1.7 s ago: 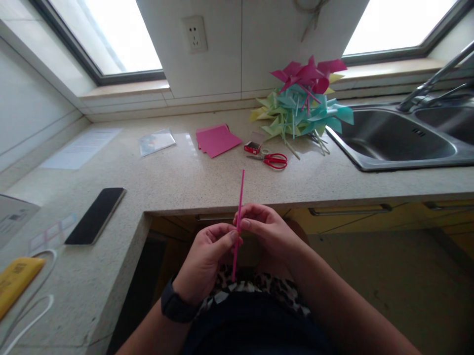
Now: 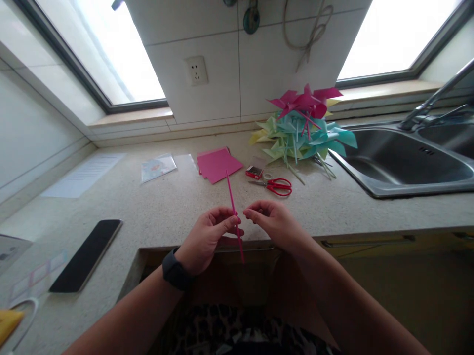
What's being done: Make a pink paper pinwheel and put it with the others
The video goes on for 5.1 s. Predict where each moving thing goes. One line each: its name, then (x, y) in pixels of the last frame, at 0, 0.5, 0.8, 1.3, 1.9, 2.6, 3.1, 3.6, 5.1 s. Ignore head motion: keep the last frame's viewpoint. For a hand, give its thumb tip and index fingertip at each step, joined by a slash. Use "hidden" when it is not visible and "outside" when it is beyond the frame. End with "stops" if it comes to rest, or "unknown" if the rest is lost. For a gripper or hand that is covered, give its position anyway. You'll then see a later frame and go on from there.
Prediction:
rolled pink paper stick: (235, 215) (214, 235) (210, 244) (205, 229) (212, 218) (214, 224) stops
small roll of clear tape: (267, 176) (260, 185) (256, 192) (246, 206) (221, 219) (224, 230) (222, 231) (225, 232) (229, 217)
left hand: (242, 219)/(239, 218) (219, 238)/(218, 238) (214, 247)/(214, 247) (207, 231)/(214, 226) (215, 221)/(224, 213) (216, 226)/(221, 223) (217, 227)/(221, 224) (217, 228)/(223, 226) (218, 228)/(220, 229)
right hand: (244, 212)/(243, 217) (270, 176)/(269, 175) (261, 170)/(262, 168) (250, 205)/(249, 206) (226, 220)/(230, 225) (235, 229)/(228, 230) (230, 232)/(228, 232) (238, 234)/(230, 234) (228, 225)/(232, 224)

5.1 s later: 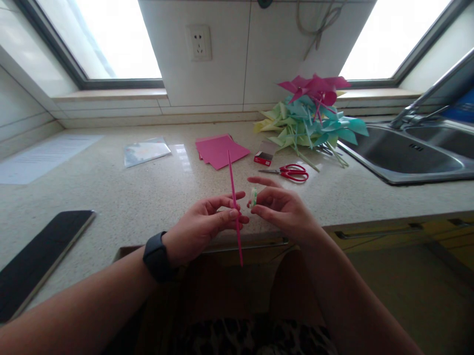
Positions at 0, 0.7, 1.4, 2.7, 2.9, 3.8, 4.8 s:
small roll of clear tape: (254, 199) (251, 208) (250, 216) (253, 221) stops
left hand: (242, 212)/(243, 213) (242, 215)/(242, 215) (242, 216)/(244, 216) (248, 223)/(247, 220) stops
right hand: (251, 210)/(255, 209) (248, 214)/(255, 210) (257, 219)/(253, 226) (260, 224)/(262, 232) stops

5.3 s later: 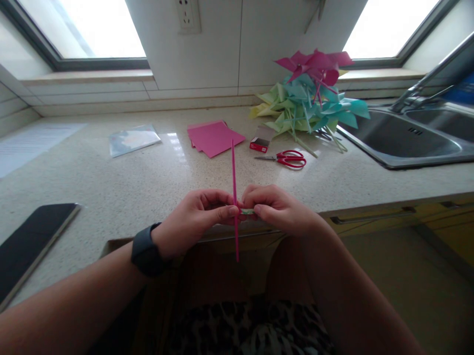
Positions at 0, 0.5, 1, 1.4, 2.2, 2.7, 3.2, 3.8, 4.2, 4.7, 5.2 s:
rolled pink paper stick: (236, 201) (232, 199) (227, 192) (226, 190) (223, 193) (231, 206) stops
small roll of clear tape: (247, 211) (245, 205) (240, 199) (241, 198) (242, 198) (254, 201) (246, 207) stops
left hand: (242, 212)/(243, 209) (239, 206)/(240, 204) (235, 200)/(236, 198) (235, 200)/(235, 198) (231, 196)/(231, 193) (237, 206)/(239, 202) (242, 210)/(239, 212) (243, 211)/(240, 214) (242, 210)/(239, 213) (244, 210)/(238, 211) (243, 213)/(237, 216)
right hand: (254, 212)/(257, 221) (257, 207)/(246, 203) (248, 201)/(250, 201) (247, 198)/(247, 201) (273, 196)/(261, 185) (260, 202)/(261, 191) (263, 221)/(239, 216) (262, 219)/(244, 214) (262, 221)/(249, 216) (260, 222)/(246, 218) (258, 229)/(246, 221)

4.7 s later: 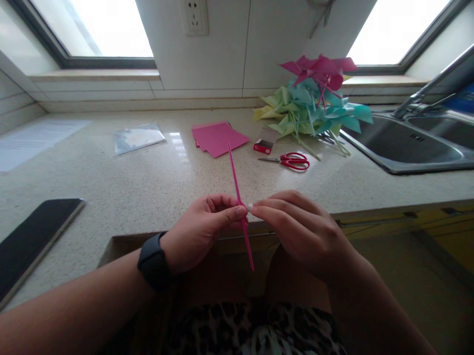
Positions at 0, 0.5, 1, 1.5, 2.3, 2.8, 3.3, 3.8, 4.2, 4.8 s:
rolled pink paper stick: (241, 206) (239, 207) (240, 207) (241, 206) (247, 203) (244, 203) (244, 198) (239, 199) (237, 199) (235, 197)
small roll of clear tape: (252, 207) (251, 210) (260, 213) (265, 209) (267, 206) (267, 208) (274, 200) (266, 207) (256, 212) (253, 212)
left hand: (250, 209)/(243, 211) (249, 212)/(242, 215) (250, 214)/(243, 216) (249, 215)/(242, 214) (252, 212)/(257, 202) (255, 219)/(254, 193) (255, 220)/(256, 191) (246, 214)/(243, 192) (243, 213)/(239, 193) (237, 211)/(238, 191)
right hand: (266, 222)/(252, 217) (264, 228)/(252, 221) (257, 217)/(251, 212) (245, 214)/(249, 217) (247, 210)/(248, 212) (247, 208)/(246, 212) (256, 200)/(255, 204) (247, 207)/(245, 210) (238, 205)/(241, 209) (238, 206)/(241, 205)

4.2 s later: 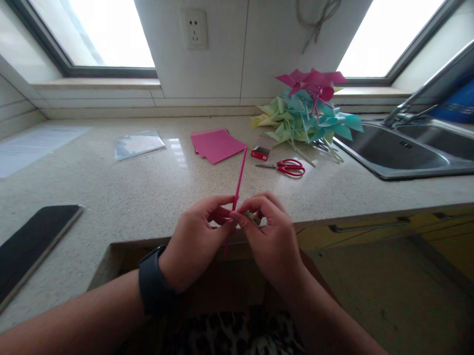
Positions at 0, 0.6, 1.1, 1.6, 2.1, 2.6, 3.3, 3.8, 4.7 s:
small roll of clear tape: (253, 218) (250, 218) (258, 213) (265, 211) (260, 210) (254, 210) hidden hidden (255, 211)
left hand: (241, 219)/(237, 199) (235, 217)/(235, 197) (246, 221)/(236, 208) (245, 211)/(241, 208) (243, 209)/(239, 208) (239, 206)/(236, 204) (240, 210)/(239, 208) stops
right hand: (236, 211)/(239, 215) (236, 211)/(238, 211) (237, 212)/(243, 209) (242, 209)/(248, 208) (251, 210)/(248, 213) (251, 208)/(254, 191) (253, 218)/(238, 212) (251, 219)/(239, 211) (254, 214)/(245, 208)

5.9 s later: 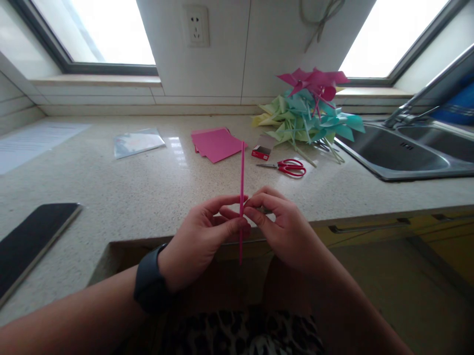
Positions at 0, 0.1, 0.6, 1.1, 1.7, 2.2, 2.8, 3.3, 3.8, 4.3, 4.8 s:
rolled pink paper stick: (241, 205) (242, 205) (246, 202) (243, 205) (245, 207) (243, 206) (239, 207) (239, 204) (243, 208) (243, 206) (251, 212)
small roll of clear tape: (263, 209) (264, 210) (266, 211) hidden hidden hidden (258, 208) (252, 205) (247, 203) (242, 200) (240, 207)
left hand: (252, 220)/(249, 200) (252, 220)/(248, 200) (252, 223)/(245, 195) (255, 224)/(248, 200) (252, 225)/(251, 199) (254, 221)/(244, 205) (247, 211)/(241, 207) (246, 212)/(239, 204) (247, 213)/(244, 196) (245, 209)/(240, 218) (249, 216)/(252, 229)
right hand: (244, 209)/(243, 215) (244, 209)/(241, 214) (242, 211)/(239, 216) (247, 208)/(236, 208) (244, 210)/(238, 218) (242, 209)/(242, 215) (248, 207)/(247, 209) (247, 205)/(249, 210) (246, 202)/(251, 208) (243, 205)/(245, 206) (247, 216)/(244, 213)

